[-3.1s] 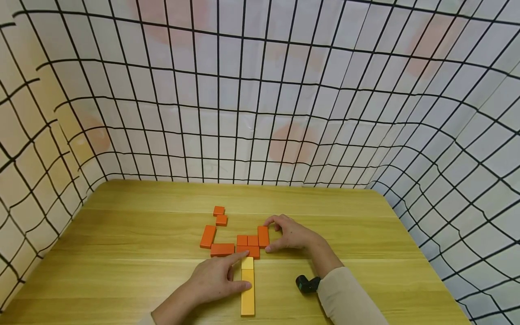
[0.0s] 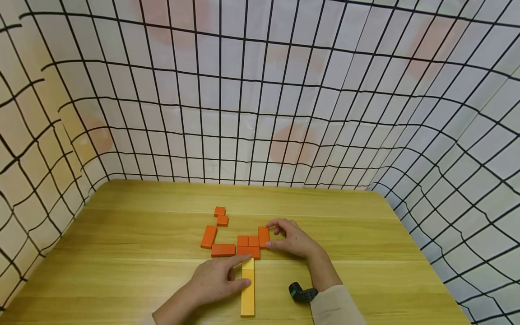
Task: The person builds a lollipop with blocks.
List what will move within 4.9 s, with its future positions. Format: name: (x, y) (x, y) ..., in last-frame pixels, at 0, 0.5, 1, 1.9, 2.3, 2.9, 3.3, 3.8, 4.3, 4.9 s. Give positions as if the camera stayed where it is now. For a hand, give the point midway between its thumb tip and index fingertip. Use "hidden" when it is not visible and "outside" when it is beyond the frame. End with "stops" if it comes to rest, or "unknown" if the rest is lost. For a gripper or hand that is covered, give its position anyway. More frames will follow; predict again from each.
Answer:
orange rectangular block: (223, 250) (223, 250) (223, 250) (223, 250) (226, 253) (228, 253) (228, 253) (227, 251) (228, 240) (232, 235)
left hand: (256, 267) (247, 258) (225, 248) (221, 256) (221, 261) (229, 256) (234, 250) (232, 250) (234, 238) (236, 230)

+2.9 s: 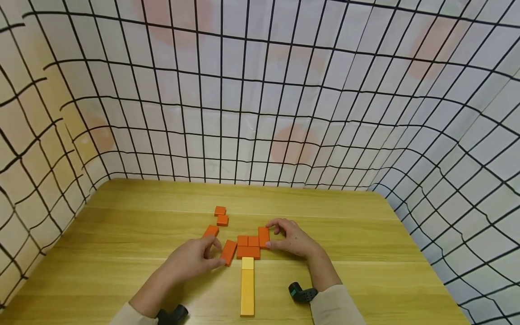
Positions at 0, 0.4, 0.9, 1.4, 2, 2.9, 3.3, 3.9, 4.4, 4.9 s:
orange rectangular block: (228, 253) (228, 253) (227, 251) (229, 240) (232, 234) stops
left hand: (229, 256) (234, 250) (232, 250) (235, 238) (236, 230) stops

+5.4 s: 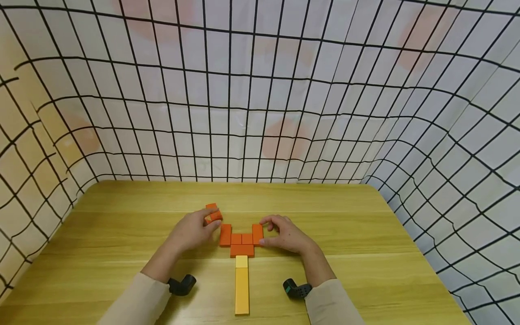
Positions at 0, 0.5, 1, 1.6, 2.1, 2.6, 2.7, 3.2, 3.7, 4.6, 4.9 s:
small orange square block: (211, 207) (211, 207) (212, 210) (209, 210) (209, 212) (209, 210) (209, 210) (214, 209) (230, 214) (246, 226) (246, 228)
left hand: (224, 215) (213, 204) (212, 210) (213, 210) (212, 213) (212, 213) (212, 212) (217, 212) (232, 215) (249, 226) (249, 227)

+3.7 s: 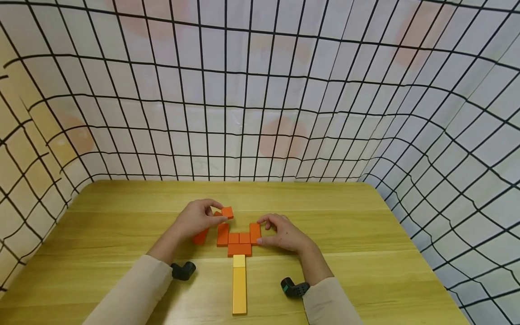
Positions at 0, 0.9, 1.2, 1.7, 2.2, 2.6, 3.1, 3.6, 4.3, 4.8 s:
small orange square block: (227, 213) (244, 226) stops
left hand: (230, 214) (246, 226) (246, 226) (246, 226) (246, 225) (239, 214) (223, 209) (220, 211) (218, 212) (215, 213)

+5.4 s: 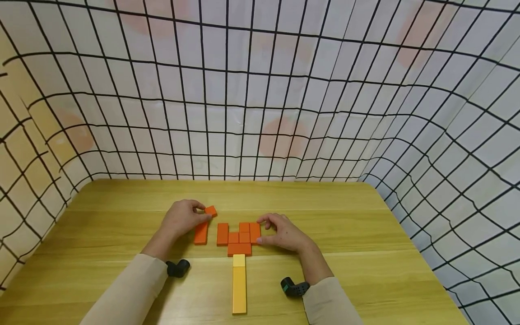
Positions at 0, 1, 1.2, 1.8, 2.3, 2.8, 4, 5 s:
small orange square block: (210, 212) (230, 216) (233, 220) (234, 224) stops
left hand: (212, 213) (232, 218) (234, 222) (236, 225) (236, 226) (235, 223) (233, 229) (233, 224)

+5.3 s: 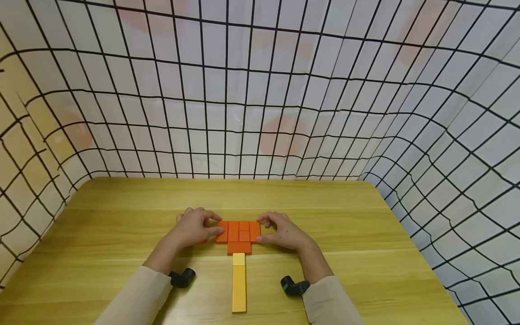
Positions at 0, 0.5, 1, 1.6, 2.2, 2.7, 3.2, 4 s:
orange rectangular block: (202, 242) (202, 242) (202, 242) (202, 228) (199, 224) (200, 222) (212, 213) (235, 211)
left hand: (227, 225) (227, 223) (217, 217) (206, 232) (196, 226) (197, 223) (209, 216) (231, 212)

